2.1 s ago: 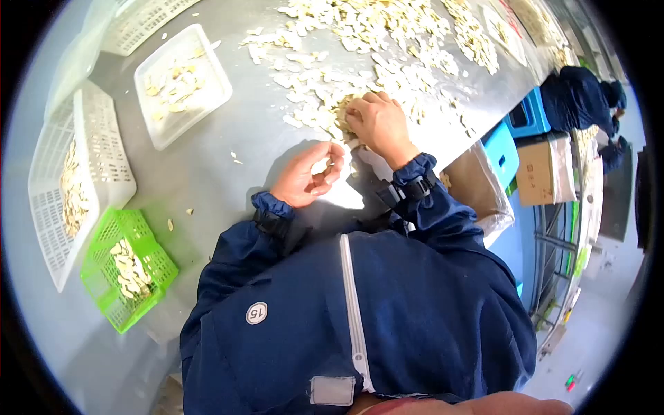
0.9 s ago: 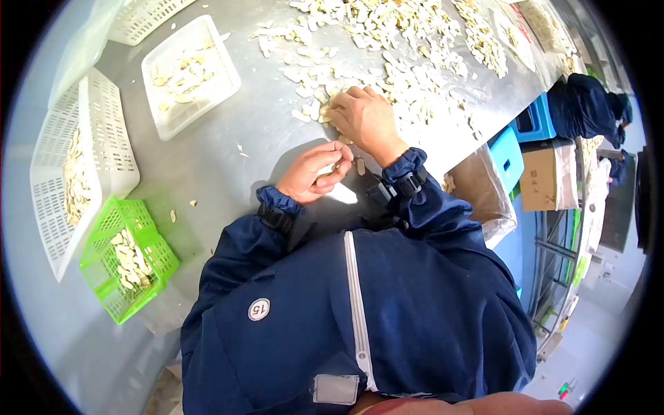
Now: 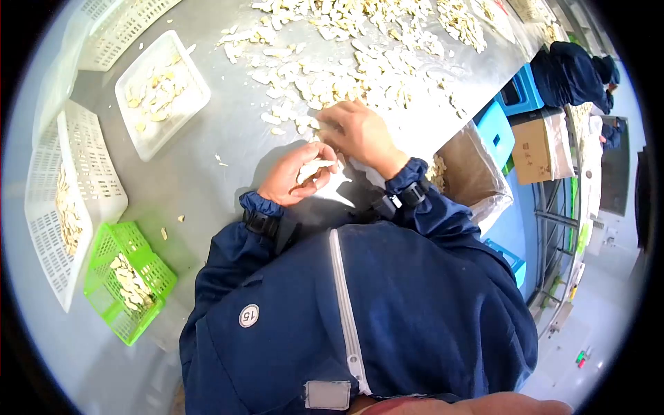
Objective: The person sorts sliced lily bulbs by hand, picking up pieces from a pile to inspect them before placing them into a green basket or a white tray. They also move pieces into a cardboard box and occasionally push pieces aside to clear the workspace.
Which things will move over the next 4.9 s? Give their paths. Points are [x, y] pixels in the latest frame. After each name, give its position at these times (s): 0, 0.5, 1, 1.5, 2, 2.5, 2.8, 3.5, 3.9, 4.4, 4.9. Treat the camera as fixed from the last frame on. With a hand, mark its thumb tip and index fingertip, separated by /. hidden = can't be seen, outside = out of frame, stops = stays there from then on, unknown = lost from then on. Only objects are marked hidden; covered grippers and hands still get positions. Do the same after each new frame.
left hand: [314, 145]/[327, 160] [320, 159]/[337, 151] [308, 142]/[327, 156] [307, 144]/[318, 155] [311, 141]/[322, 154] [303, 135]/[338, 142] [316, 150]/[339, 138] [311, 139]/[334, 134] [310, 139]/[326, 147] stops
right hand: [327, 128]/[324, 117] [384, 121]/[381, 115] [346, 104]/[343, 100] [346, 114]/[343, 102] [371, 105]/[362, 99] [376, 138]/[371, 132] [379, 115]/[375, 107] [367, 143]/[357, 123] [395, 119]/[395, 110] [387, 104]/[383, 98] [381, 91]/[380, 86]

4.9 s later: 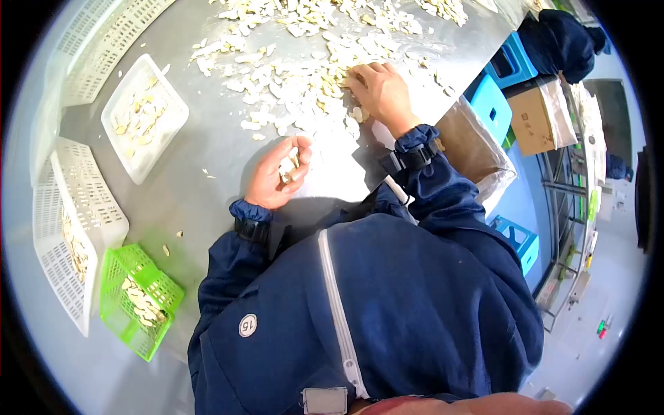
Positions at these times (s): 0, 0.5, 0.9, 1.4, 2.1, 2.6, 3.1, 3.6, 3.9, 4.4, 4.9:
handful of pale lily bulb slices: [288, 164] [290, 165] [296, 164] [278, 164] [274, 159] [275, 162] [276, 165] stops
loose batch of lily bulb slices: [316, 87] [313, 90] [313, 90] [313, 90] [312, 88] [322, 86] [321, 81] [309, 95] [301, 98] stops
pale lily bulb slice: hidden [379, 93] [302, 159] hidden hidden hidden hidden hidden hidden hidden hidden
left hand: [287, 141]/[305, 144] [285, 138]/[311, 142] [276, 133]/[313, 139] [275, 143]/[288, 137] [270, 138]/[285, 135] [273, 139]/[284, 139] [275, 140]/[285, 139] [277, 139]/[288, 139] [278, 140]/[288, 142] [277, 135]/[297, 142] [277, 138]/[290, 145]
right hand: [357, 80]/[356, 75] [365, 90]/[367, 78] [332, 142]/[329, 132] [310, 133]/[307, 119] [348, 105]/[338, 91] [357, 154]/[348, 144] [364, 72]/[360, 59] [355, 98]/[346, 81] [343, 92]/[337, 83] [340, 133]/[333, 125] [336, 108]/[333, 98]

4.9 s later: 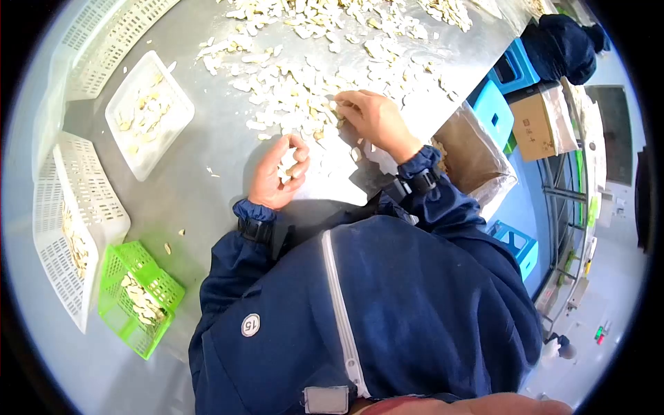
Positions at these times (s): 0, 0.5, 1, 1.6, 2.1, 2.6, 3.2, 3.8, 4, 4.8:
pale lily bulb slice: [334, 105] [312, 150] hidden hidden hidden hidden hidden hidden hidden hidden
left hand: [284, 139]/[296, 146] [289, 135]/[308, 138] [289, 141]/[303, 145] [288, 144]/[299, 147] [290, 142]/[303, 145] [286, 132]/[307, 138] [280, 133]/[304, 140] [291, 142]/[304, 144] stops
right hand: [342, 110]/[339, 101] [325, 129]/[316, 117] [370, 93]/[366, 81] [338, 84]/[334, 74] [358, 109]/[356, 102] [327, 130]/[324, 122] [327, 94]/[328, 92] [349, 109]/[340, 98] [342, 107]/[336, 96] [330, 109]/[330, 97]

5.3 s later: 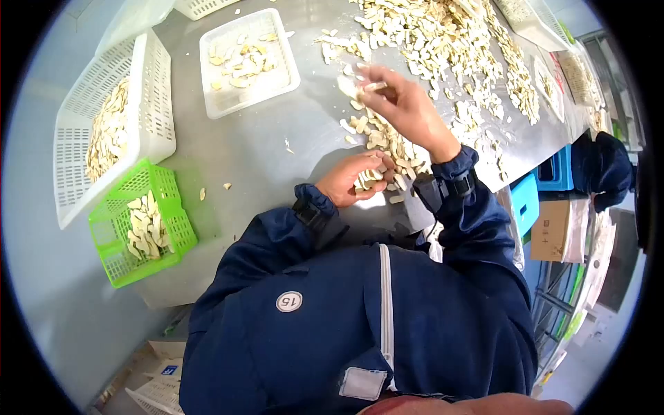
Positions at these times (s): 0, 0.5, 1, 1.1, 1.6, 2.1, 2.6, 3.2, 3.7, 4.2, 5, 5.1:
loose batch of lily bulb slices: [389, 135] [389, 135] [406, 134] [407, 135] [407, 136] [403, 133] [405, 135] [408, 131] [430, 134] [421, 133] [423, 134] [417, 131]
left hand: [381, 158]/[391, 168] [379, 159]/[388, 166] [376, 158]/[386, 165] [378, 157]/[388, 164] [378, 156]/[387, 164] [377, 155]/[386, 164] [377, 152]/[385, 165] stops
right hand: [364, 96]/[360, 74] [421, 209]/[417, 202] [437, 155]/[437, 150] [441, 153]/[441, 147] [447, 152]/[448, 141] [426, 161]/[426, 153] [421, 166]/[419, 156] [411, 164]/[414, 157] [414, 171]/[415, 154] [461, 185]/[464, 176] [452, 169]/[450, 159] [447, 160]/[445, 150]

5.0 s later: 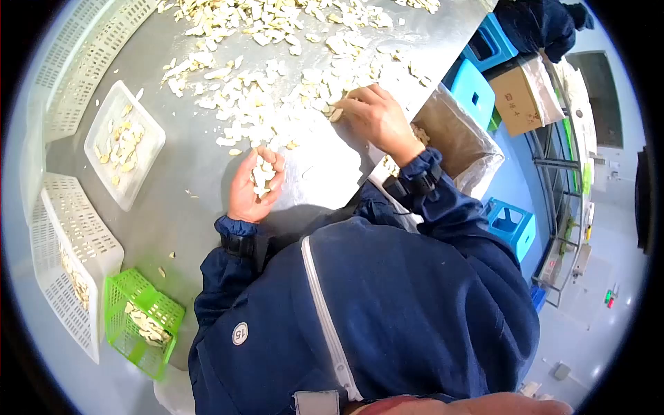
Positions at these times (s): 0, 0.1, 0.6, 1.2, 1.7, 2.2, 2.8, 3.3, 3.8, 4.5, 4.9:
loose batch of lily bulb slices: [296, 100] [290, 100] [288, 101] [296, 98] [302, 100] [264, 105] [245, 98] [288, 94] [284, 99] [271, 98] [267, 99]
right hand: [350, 114]/[341, 105] [339, 108]/[332, 99] [338, 115]/[340, 107] [330, 130]/[323, 119] [360, 132]/[364, 125] [391, 112]/[395, 105] [267, 143]/[251, 125] [339, 73]/[332, 55] [336, 90]/[330, 80] [301, 97]/[301, 89] [327, 107]/[325, 101]

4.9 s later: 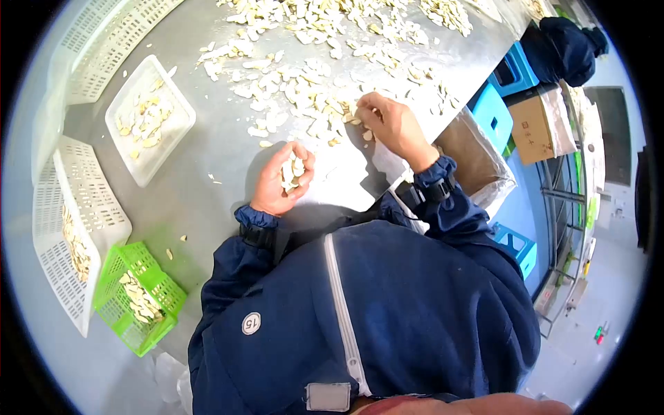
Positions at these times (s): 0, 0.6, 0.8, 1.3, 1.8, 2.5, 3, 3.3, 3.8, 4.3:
handful of pale lily bulb slices: [292, 172] [291, 172] [295, 178] [289, 188] [291, 172] [293, 170] [298, 183] [295, 179] stops
loose batch of lily bulb slices: [311, 98] [311, 98] [311, 98] [311, 98] [311, 98] [317, 102] [315, 96] [371, 95] [429, 143] [445, 165]
left hand: [287, 145]/[298, 157] [297, 170]/[301, 158] [291, 152]/[309, 165] [299, 180]/[307, 181] [284, 144]/[303, 151] [287, 145]/[302, 153] [295, 155]/[305, 174] [292, 149]/[304, 166] stops
right hand: [363, 113]/[361, 108] [356, 142]/[350, 132] [354, 143]/[348, 132] [352, 132]/[351, 127] [353, 181]/[350, 177] [368, 114]/[362, 104] [304, 148]/[286, 127] [328, 123]/[320, 106] [363, 152]/[359, 137] [351, 165]/[346, 140]

